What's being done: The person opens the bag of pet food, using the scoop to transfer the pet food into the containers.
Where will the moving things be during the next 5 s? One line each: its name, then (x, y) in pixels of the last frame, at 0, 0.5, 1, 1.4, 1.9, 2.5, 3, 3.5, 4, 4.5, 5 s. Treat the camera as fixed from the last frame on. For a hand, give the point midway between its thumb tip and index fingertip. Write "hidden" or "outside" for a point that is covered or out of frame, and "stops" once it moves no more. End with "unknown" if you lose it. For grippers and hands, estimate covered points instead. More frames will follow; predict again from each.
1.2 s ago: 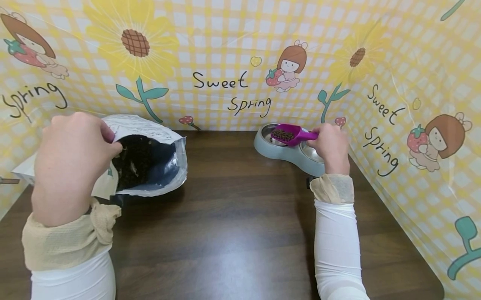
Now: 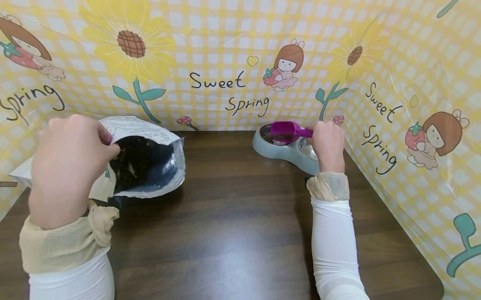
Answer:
purple plastic scoop: (287, 132) (286, 130) (288, 128) (292, 129) (291, 131) (287, 126) (260, 131) (236, 159) (198, 168) (163, 168) (153, 174)
right hand: (300, 133) (300, 130) (305, 125) (308, 131) (303, 139) (298, 139) (283, 142) (265, 163) (228, 173) (181, 176) (161, 182)

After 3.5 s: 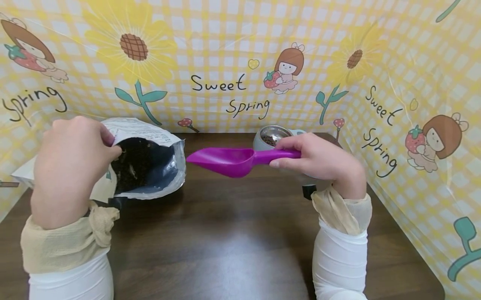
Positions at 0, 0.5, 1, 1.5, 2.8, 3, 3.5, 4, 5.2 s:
purple plastic scoop: (236, 161) (199, 169) (164, 169) (154, 175) (154, 171) (155, 171) (157, 170) (159, 167) (161, 164)
right hand: (265, 165) (229, 175) (182, 177) (162, 183) (161, 175) (162, 175) (170, 177) (176, 175) (192, 167)

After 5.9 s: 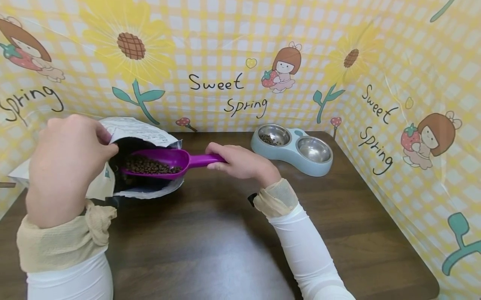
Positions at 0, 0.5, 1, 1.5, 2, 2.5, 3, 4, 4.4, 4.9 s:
purple plastic scoop: (167, 163) (168, 164) (167, 164) (170, 165) (177, 165) (195, 159) (221, 154) (275, 122) (288, 124) (291, 133)
right hand: (201, 163) (200, 164) (200, 164) (203, 164) (210, 164) (226, 159) (251, 157) (290, 135) (297, 136) (299, 141)

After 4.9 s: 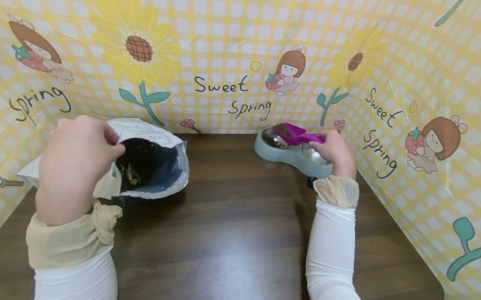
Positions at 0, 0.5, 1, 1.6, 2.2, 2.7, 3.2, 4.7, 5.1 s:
purple plastic scoop: (295, 135) (295, 138) (294, 137) (292, 136) (294, 136) (297, 134) (295, 131) (292, 125) (292, 128)
right hand: (302, 143) (301, 142) (299, 138) (297, 138) (300, 136) (308, 132) (306, 128) (307, 125) (308, 129)

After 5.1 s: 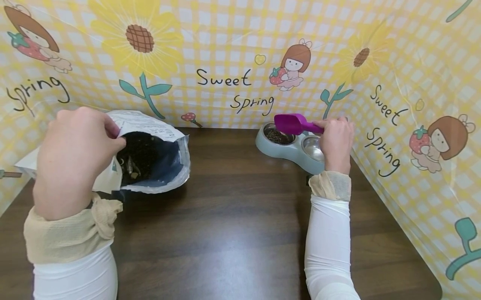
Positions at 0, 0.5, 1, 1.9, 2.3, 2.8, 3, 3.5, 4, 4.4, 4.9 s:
purple plastic scoop: (295, 125) (293, 128) (294, 124) (268, 128) (258, 135) (242, 145) (235, 148) (212, 158) (186, 164) (165, 166) (158, 169)
right hand: (312, 126) (307, 133) (308, 135) (285, 138) (281, 142) (270, 148) (264, 152) (243, 161) (207, 168) (184, 168) (167, 173)

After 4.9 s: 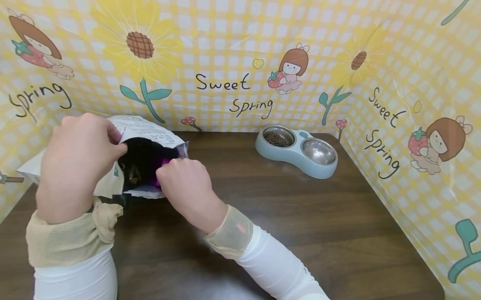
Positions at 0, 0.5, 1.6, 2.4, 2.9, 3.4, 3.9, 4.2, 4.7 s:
purple plastic scoop: (158, 172) (158, 175) (160, 171) (160, 170) (162, 169) (164, 166) (162, 168) (163, 167) (162, 161)
right hand: (167, 177) (168, 181) (171, 174) (170, 176) (175, 178) (179, 176) (178, 176) (176, 175) (176, 163)

